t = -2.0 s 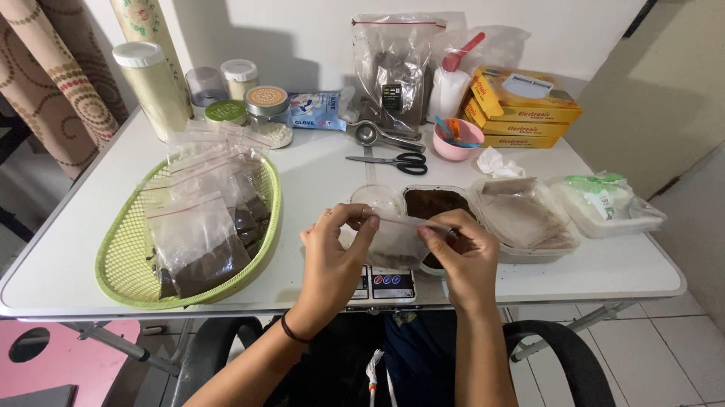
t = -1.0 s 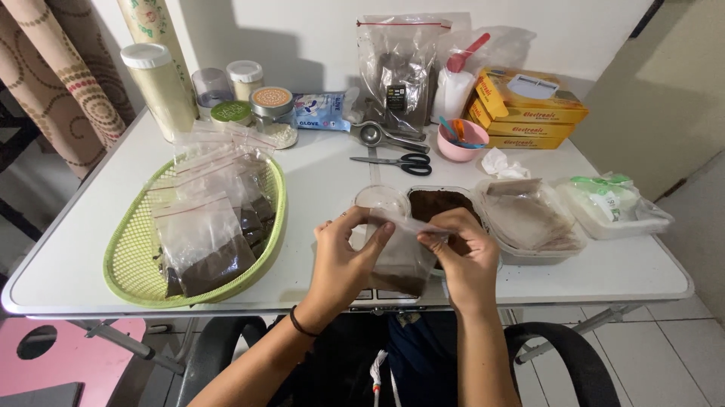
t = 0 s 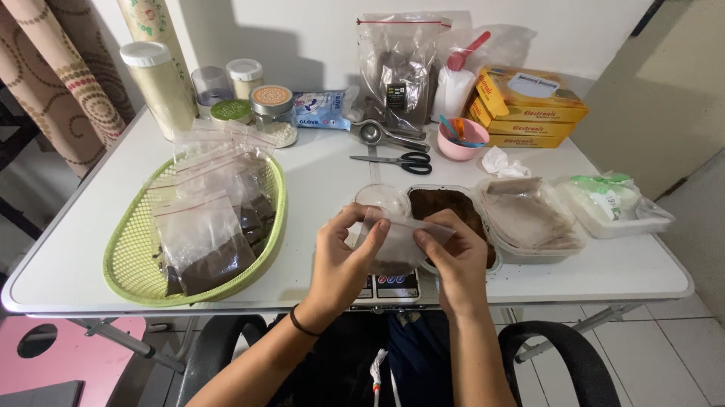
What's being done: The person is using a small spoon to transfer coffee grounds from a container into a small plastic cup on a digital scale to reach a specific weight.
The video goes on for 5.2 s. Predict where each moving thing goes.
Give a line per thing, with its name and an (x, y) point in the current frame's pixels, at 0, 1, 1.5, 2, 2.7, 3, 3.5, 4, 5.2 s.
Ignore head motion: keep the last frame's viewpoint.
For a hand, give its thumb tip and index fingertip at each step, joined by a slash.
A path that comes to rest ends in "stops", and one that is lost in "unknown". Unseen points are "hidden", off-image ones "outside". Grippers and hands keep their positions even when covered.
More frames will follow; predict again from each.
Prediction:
small zip bag of coffee grounds: (397, 246) (398, 258) (397, 262) (409, 259) (422, 261) (421, 263) (423, 268) (429, 263) (419, 211)
left hand: (386, 221)/(387, 224) (401, 233)/(399, 232) (404, 236)/(397, 238) (417, 262)/(411, 221) (404, 248)/(425, 255) (400, 270)/(405, 279) (399, 276)/(408, 274) (430, 281)/(424, 268) (383, 221)/(394, 227)
right hand: (421, 228)/(418, 235) (416, 229)/(415, 232) (406, 235)/(407, 235) (423, 234)/(422, 237) (393, 278)/(384, 259) (395, 268)/(398, 268) (417, 256)/(417, 273) (418, 237)/(409, 228) (428, 227)/(434, 224)

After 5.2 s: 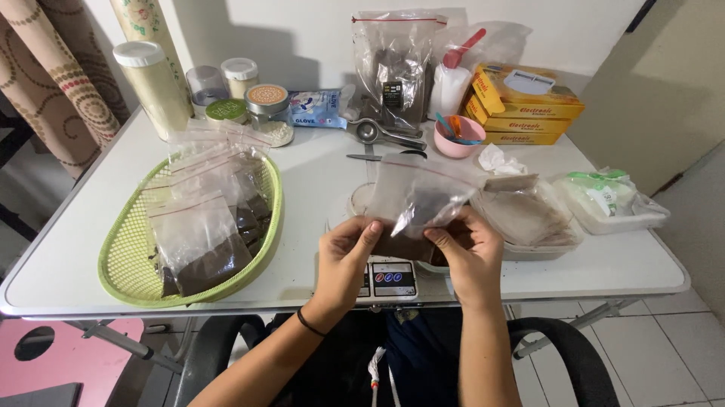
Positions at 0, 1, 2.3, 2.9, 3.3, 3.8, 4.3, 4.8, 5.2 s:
small zip bag of coffee grounds: (416, 209) (402, 255) (309, 217) (207, 231) (203, 235) stops
small teal plastic spoon: (450, 233) (450, 233) (450, 233) (450, 233) (450, 233) (450, 233) (449, 233) (463, 209) (450, 210)
left hand: (379, 219)/(390, 225) (371, 224)/(389, 244) (307, 244)/(287, 200) (200, 257)/(179, 225) (340, 278)/(326, 209) (347, 253)/(356, 229) (334, 250)/(341, 230) (338, 253)/(337, 230) (342, 248)/(336, 215)
right hand: (425, 225)/(432, 222) (439, 223)/(436, 221) (325, 235)/(338, 193) (241, 245)/(246, 207) (338, 208)/(284, 206) (441, 231)/(445, 217) (456, 231)/(449, 226) (483, 205)/(478, 198) (473, 208)/(464, 197)

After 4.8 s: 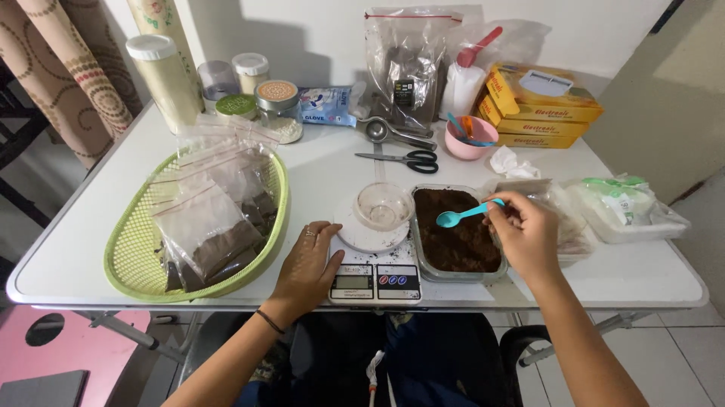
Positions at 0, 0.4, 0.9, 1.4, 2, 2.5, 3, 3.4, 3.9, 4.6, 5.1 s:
small teal plastic spoon: (469, 213) (456, 212) (461, 226) (467, 221) (442, 211) (414, 219) (471, 206) (463, 220) (459, 214) (417, 220) (454, 198)
left hand: (340, 252)/(340, 229) (344, 248)/(340, 214) (370, 229)/(377, 226) (367, 233)/(376, 225) (324, 229)/(333, 204) (327, 224)/(334, 208) (334, 225)/(335, 214) stops
right hand: (490, 209)/(486, 202) (480, 211)/(471, 200) (482, 220)/(473, 215) (491, 215)/(482, 211) (477, 213)/(467, 206) (441, 228)/(435, 218) (494, 208)/(486, 200) (483, 219)/(474, 211) (495, 212)/(486, 207) (441, 224)/(436, 213) (489, 208)/(483, 196)

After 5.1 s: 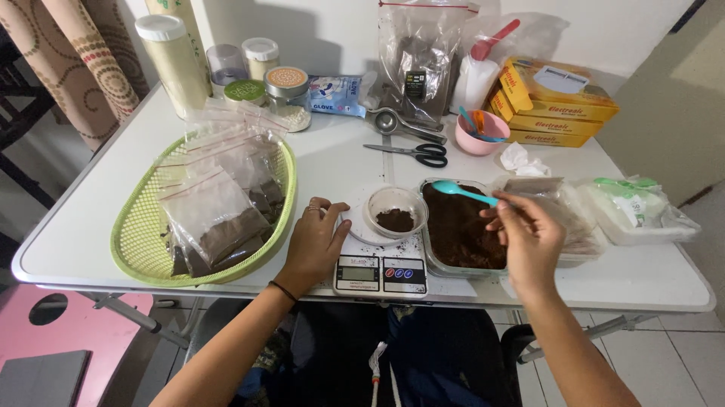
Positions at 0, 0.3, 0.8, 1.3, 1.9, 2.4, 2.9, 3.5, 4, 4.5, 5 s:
small teal plastic spoon: (467, 193) (500, 204) (482, 223) (487, 206) (486, 200) (467, 207) (447, 210) (425, 214) (413, 227) (417, 225) (474, 200)
left hand: (346, 219)/(345, 208) (356, 244)/(356, 232) (359, 278)/(377, 279) (363, 281)/(385, 275) (351, 273)/(387, 274) (357, 280)/(391, 276) (360, 274)/(383, 275) (346, 258)/(377, 252) (348, 256)/(376, 253) (346, 255)/(378, 250) (342, 257)/(382, 237)
right hand: (502, 205)/(496, 193) (536, 199)/(529, 195) (501, 220)/(493, 216) (519, 206)/(512, 202) (522, 203)/(514, 198) (503, 209)/(495, 202) (484, 215)/(478, 207) (443, 232)/(439, 227) (435, 235)/(427, 232) (436, 231)/(428, 230) (494, 198)/(493, 200)

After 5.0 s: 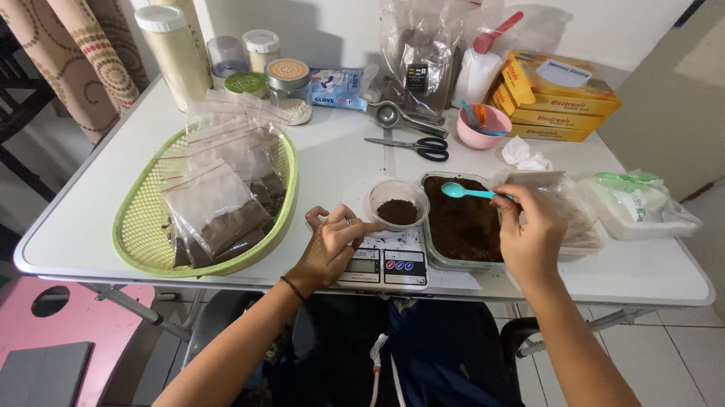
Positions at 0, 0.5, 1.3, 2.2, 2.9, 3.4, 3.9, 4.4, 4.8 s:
small teal plastic spoon: (476, 193) (471, 216) (478, 201) (434, 199) (425, 195) (447, 191) (487, 208) (479, 205) (461, 220)
right hand: (496, 192)/(495, 194) (491, 210)/(486, 203) (515, 195)/(509, 193) (454, 196)/(455, 190) (441, 199)/(438, 196) (467, 204)/(457, 203) (501, 204)/(498, 203) (513, 201)/(500, 202) (495, 214)/(475, 220)

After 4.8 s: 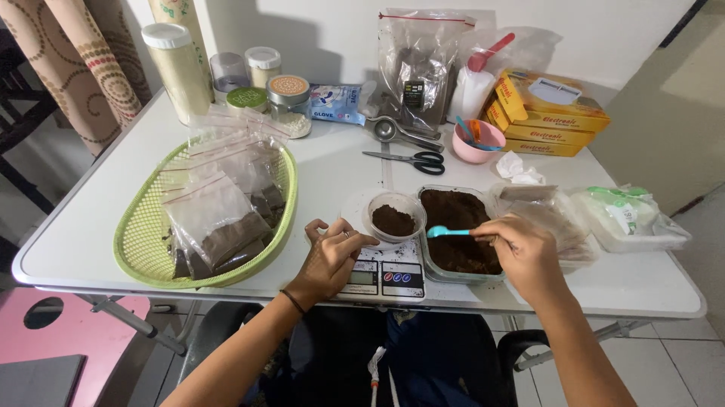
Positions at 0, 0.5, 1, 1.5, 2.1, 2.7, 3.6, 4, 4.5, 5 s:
small teal plastic spoon: (458, 232) (476, 240) (518, 226) (503, 234) (500, 220) (432, 199) (404, 218) (417, 209) (433, 205) (462, 226)
right hand: (490, 226)/(471, 232) (516, 232)/(493, 237) (542, 225)/(532, 217) (514, 230)/(511, 228) (529, 216)/(527, 211) (453, 192)/(450, 190) (428, 211)/(418, 216) (441, 206)/(430, 209) (464, 203)/(457, 206) (472, 224)/(470, 224)

